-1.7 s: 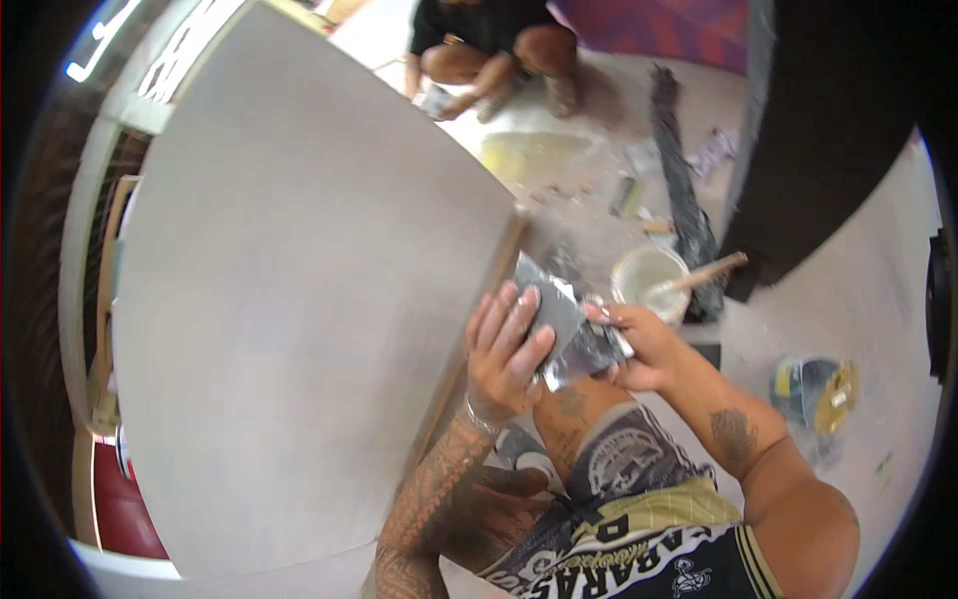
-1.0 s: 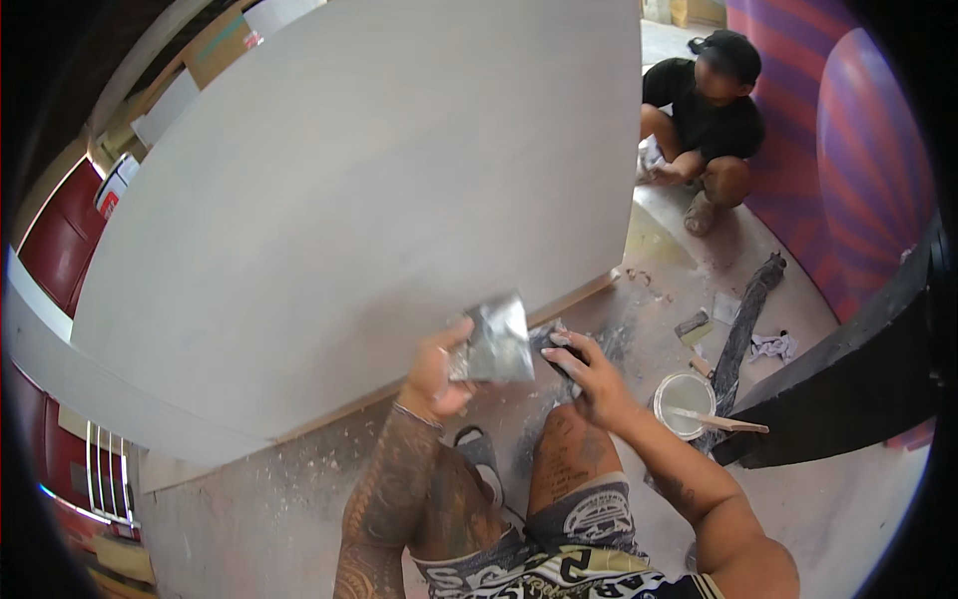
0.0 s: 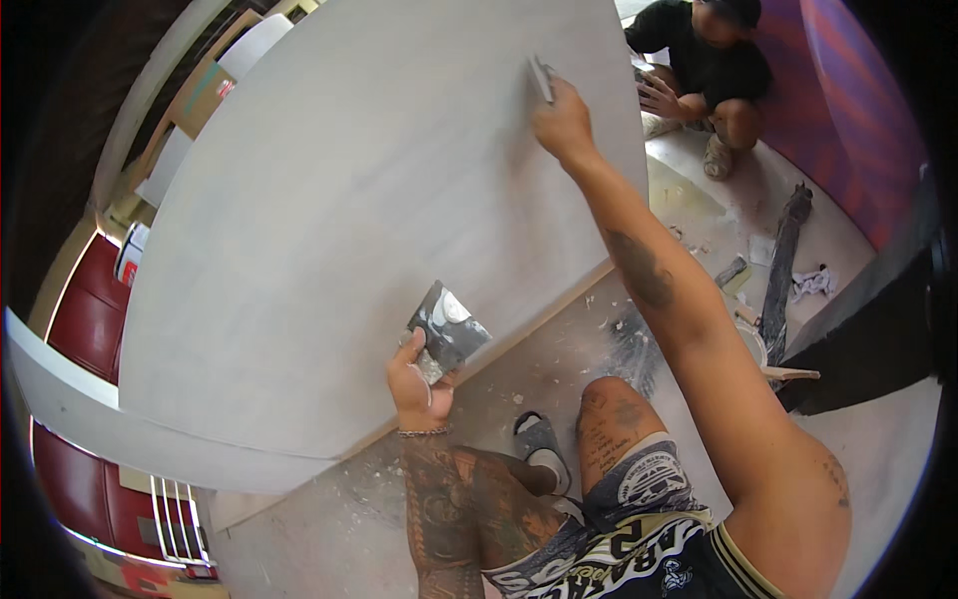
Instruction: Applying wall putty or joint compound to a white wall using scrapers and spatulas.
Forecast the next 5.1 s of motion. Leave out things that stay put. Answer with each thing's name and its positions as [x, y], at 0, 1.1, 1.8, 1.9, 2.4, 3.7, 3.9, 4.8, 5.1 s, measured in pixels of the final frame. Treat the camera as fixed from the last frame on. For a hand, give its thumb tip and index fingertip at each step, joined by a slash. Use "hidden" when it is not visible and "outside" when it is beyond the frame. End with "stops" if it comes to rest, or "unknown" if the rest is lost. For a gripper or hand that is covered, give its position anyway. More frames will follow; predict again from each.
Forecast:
metal scraper with putty-crusted grip: [446, 329] [437, 331] [453, 341] [457, 347] [456, 331] [433, 343] [426, 349] [415, 344] [433, 343]
flat metal putty scraper: [540, 79] [499, 84] [495, 298] [501, 311] [561, 75] [393, 205] [440, 189] [397, 227] [449, 301]
left hand: [417, 331]/[425, 323] [412, 333]/[417, 325] [428, 332]/[437, 327] [435, 332]/[444, 327] [427, 330]/[435, 325] [405, 346]/[413, 330] [402, 351]/[407, 338] [397, 355]/[403, 343] [410, 351]/[418, 338]
right hand: [548, 103]/[547, 68] [497, 102]/[507, 71] [536, 296]/[490, 315] [545, 307]/[503, 327] [561, 100]/[555, 80] [412, 228]/[388, 200] [462, 199]/[454, 172] [411, 248]/[387, 220] [476, 318]/[430, 297]

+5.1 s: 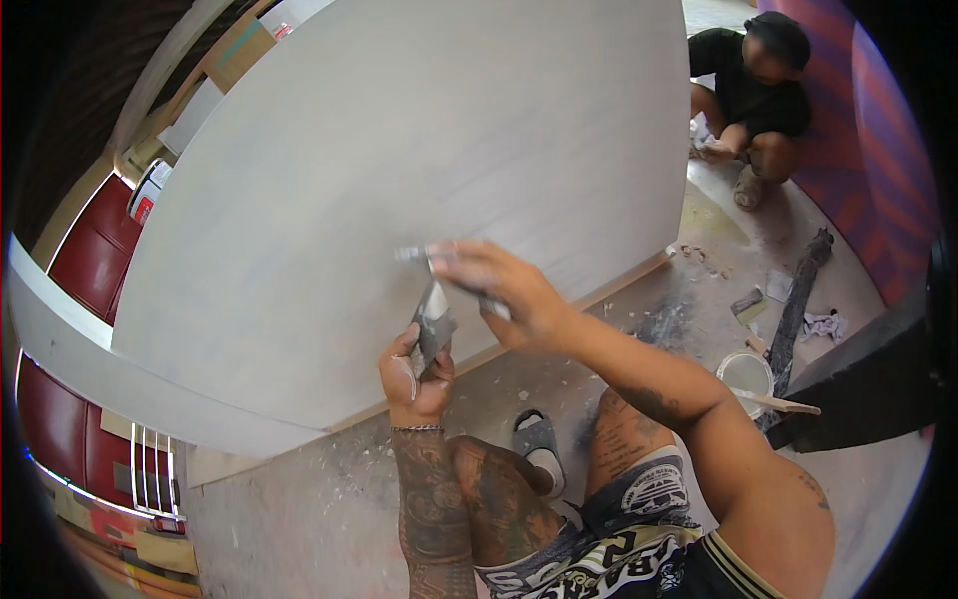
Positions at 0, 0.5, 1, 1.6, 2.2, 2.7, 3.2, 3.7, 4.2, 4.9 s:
metal scraper with putty-crusted grip: [433, 325] [476, 318] [441, 322] [439, 319] [415, 332] [410, 332] [408, 336] [416, 329] [460, 297] [513, 334]
flat metal putty scraper: [457, 280] [551, 276] [612, 132] [557, 112] [451, 138] [581, 126] [489, 126] [453, 249] [552, 324] [580, 113]
left hand: [407, 330]/[418, 317] [443, 307]/[454, 295] [415, 317]/[427, 308] [410, 314]/[424, 304] [392, 325]/[404, 312] [387, 330]/[399, 320] [386, 333]/[395, 321] [400, 332]/[411, 322] [460, 328]/[457, 296] [506, 343]/[522, 317]
right hand: [483, 303]/[437, 272] [592, 294]/[555, 274] [623, 157]/[607, 145] [569, 127]/[576, 97] [456, 168]/[469, 121] [575, 146]/[582, 118] [483, 150]/[504, 109] [473, 276]/[445, 237] [572, 313]/[557, 312] [571, 133]/[591, 102]

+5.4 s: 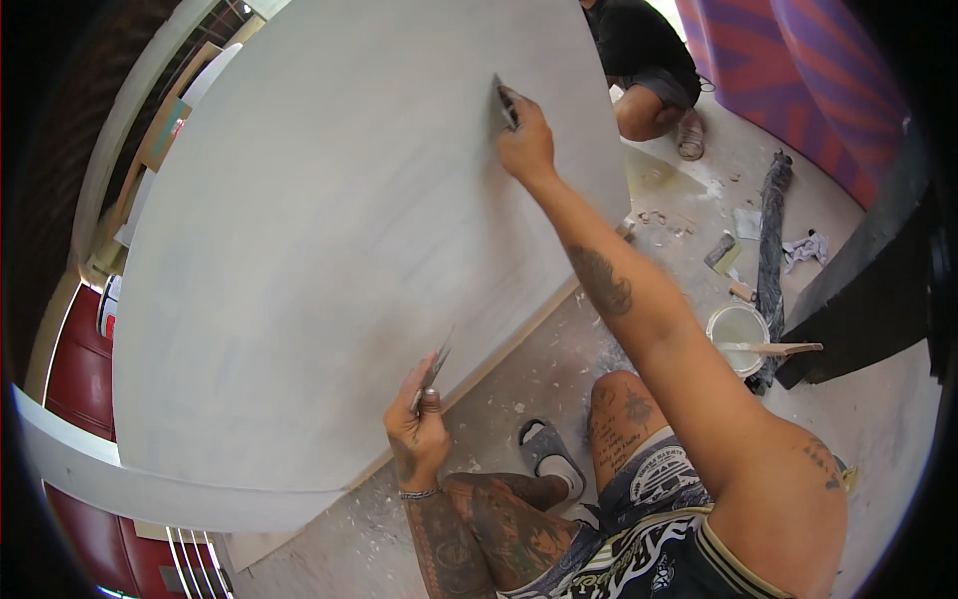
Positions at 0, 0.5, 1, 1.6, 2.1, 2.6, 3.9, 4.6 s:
metal scraper with putty-crusted grip: [433, 374] [342, 393] [419, 382] [367, 397] [382, 391] [474, 340] [333, 389] [408, 381]
flat metal putty scraper: [504, 103] [353, 286] [476, 356] [409, 197] [418, 338] [522, 341] [408, 218] [466, 362]
left hand: [430, 386]/[426, 360] [328, 422]/[325, 402] [382, 384]/[394, 369] [344, 405]/[354, 389] [362, 397]/[370, 386] [448, 372]/[452, 332] [337, 416]/[353, 414] [372, 384]/[387, 371]
right hand: [507, 131]/[500, 93] [380, 302]/[345, 284] [513, 361]/[462, 359] [410, 223]/[420, 174] [434, 349]/[383, 328] [532, 315]/[511, 311] [421, 246]/[405, 205] [497, 355]/[447, 361]

